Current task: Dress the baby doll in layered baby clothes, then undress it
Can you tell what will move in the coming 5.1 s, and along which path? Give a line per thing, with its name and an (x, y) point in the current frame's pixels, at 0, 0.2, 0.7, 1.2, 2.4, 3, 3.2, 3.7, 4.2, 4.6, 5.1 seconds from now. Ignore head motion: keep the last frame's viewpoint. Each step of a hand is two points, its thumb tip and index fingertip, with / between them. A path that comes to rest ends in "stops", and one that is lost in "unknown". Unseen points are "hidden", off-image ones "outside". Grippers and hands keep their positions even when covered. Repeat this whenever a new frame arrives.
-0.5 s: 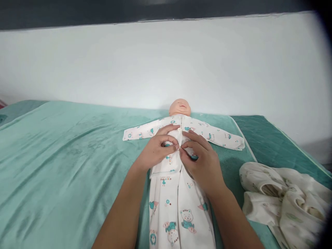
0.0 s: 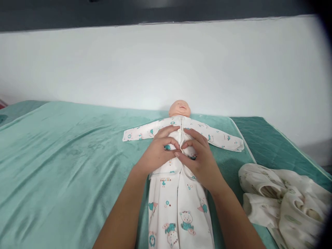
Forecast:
baby doll: (180, 138) (180, 138) (180, 138) (180, 138) (174, 138) (187, 139) (185, 141) (179, 142) (183, 137) stops
white baby shirt with teal print: (180, 146) (180, 146) (206, 145) (204, 136) (149, 142) (158, 153) (155, 155) (154, 160) (153, 160) (213, 144) (213, 152)
left hand: (180, 151)/(181, 152) (179, 149)/(181, 148) (132, 125)/(131, 125) (156, 132)/(160, 122) (144, 129)/(145, 123) (140, 136)/(146, 130) (139, 136)/(144, 127) (150, 134)/(152, 126) (155, 133)/(158, 124) (204, 131)/(201, 138) (206, 135)/(204, 132)
right hand: (179, 152)/(182, 150) (182, 151)/(183, 151) (224, 138)/(225, 136) (178, 145)/(175, 133) (153, 132)/(150, 125) (168, 122)/(158, 118) (164, 125)/(155, 121) (161, 128)/(158, 124) (205, 133)/(206, 127) (207, 136)/(203, 127) (210, 132)/(207, 125)

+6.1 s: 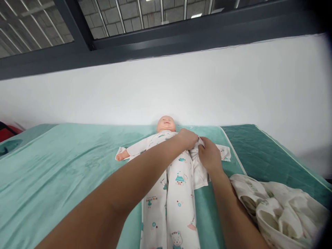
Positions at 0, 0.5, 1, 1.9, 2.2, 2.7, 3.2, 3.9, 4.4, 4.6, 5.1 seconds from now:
baby doll: (166, 142) (159, 143) (159, 144) (160, 150) (160, 154) stops
white baby shirt with teal print: (199, 163) (197, 163) (198, 165) (196, 172) stops
left hand: (189, 147)/(193, 144) (182, 145)/(186, 141) (191, 143)/(193, 139) (198, 149)/(201, 139) (158, 145)/(159, 138) (146, 150)/(147, 144) (149, 157)/(151, 156) (146, 164)/(152, 162) (134, 183)/(142, 178) (131, 200)/(140, 193) (136, 182)/(143, 181)
right hand: (203, 145)/(198, 139) (208, 147)/(203, 140) (209, 145)/(207, 140) (220, 145)/(223, 140) (182, 146)/(181, 141) (162, 164)/(166, 140) (154, 170)/(159, 145) (169, 160)/(170, 167) (175, 175)/(178, 183) (175, 172)/(177, 181) (178, 161)/(183, 174)

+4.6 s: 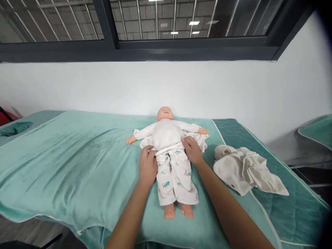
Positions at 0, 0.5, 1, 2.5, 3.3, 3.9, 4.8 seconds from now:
white baby pants with teal print: (175, 174) (175, 174) (171, 164) (173, 172) (174, 173) (172, 163) (171, 166)
left hand: (152, 157)/(158, 154) (155, 147)/(159, 146) (155, 137)/(158, 137) (155, 171)/(160, 166) (157, 173)/(159, 153) (157, 159)/(160, 147) (155, 167)/(161, 161)
right hand: (182, 140)/(183, 146) (184, 133)/(187, 142) (179, 137)/(182, 137) (179, 154)/(183, 154) (181, 156)/(185, 163) (178, 152)/(179, 151) (180, 170)/(182, 166)

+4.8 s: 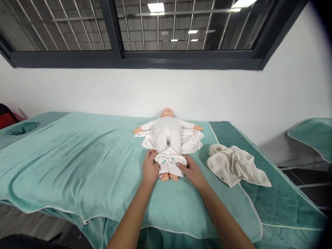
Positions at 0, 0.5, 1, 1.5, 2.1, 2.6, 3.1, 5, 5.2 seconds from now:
baby doll: (168, 130) (168, 130) (168, 130) (168, 130) (168, 130) (168, 130) hidden (116, 126) (118, 126)
white baby pants with teal print: (170, 163) (170, 163) (171, 185) (168, 223) outside (171, 190) (165, 169) (140, 148) (140, 148)
left hand: (155, 162)/(160, 157) (154, 165)/(160, 160) (157, 195)/(156, 192) (146, 242)/(144, 208) unknown
right hand: (178, 163)/(179, 161) (174, 180)/(179, 164) (181, 184)/(186, 176) outside/(210, 232) unknown

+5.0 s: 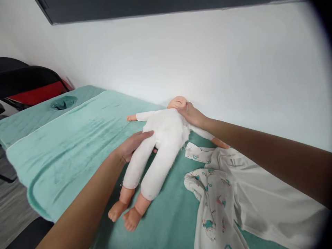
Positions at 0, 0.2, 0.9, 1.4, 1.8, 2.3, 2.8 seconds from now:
baby doll: (163, 131) (165, 132) (167, 139) stops
white baby shirt with teal print: (259, 187) (259, 187) outside hidden hidden hidden hidden
white baby pants with teal print: (215, 206) (215, 206) outside hidden hidden hidden hidden
left hand: (156, 131)/(157, 132) (154, 133)/(156, 135) outside unknown

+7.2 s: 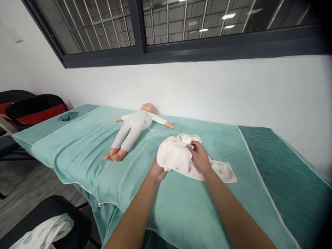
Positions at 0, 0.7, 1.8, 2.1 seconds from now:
bunch of cream baby clothes: (186, 156) (189, 155) (172, 152) (175, 154)
left hand: (169, 151)/(170, 145) (175, 155)/(173, 144) (135, 142)/(138, 136) (153, 149)/(144, 141)
right hand: (188, 143)/(188, 142) (188, 153)/(187, 138) (182, 160)/(180, 149) (176, 166)/(174, 154)

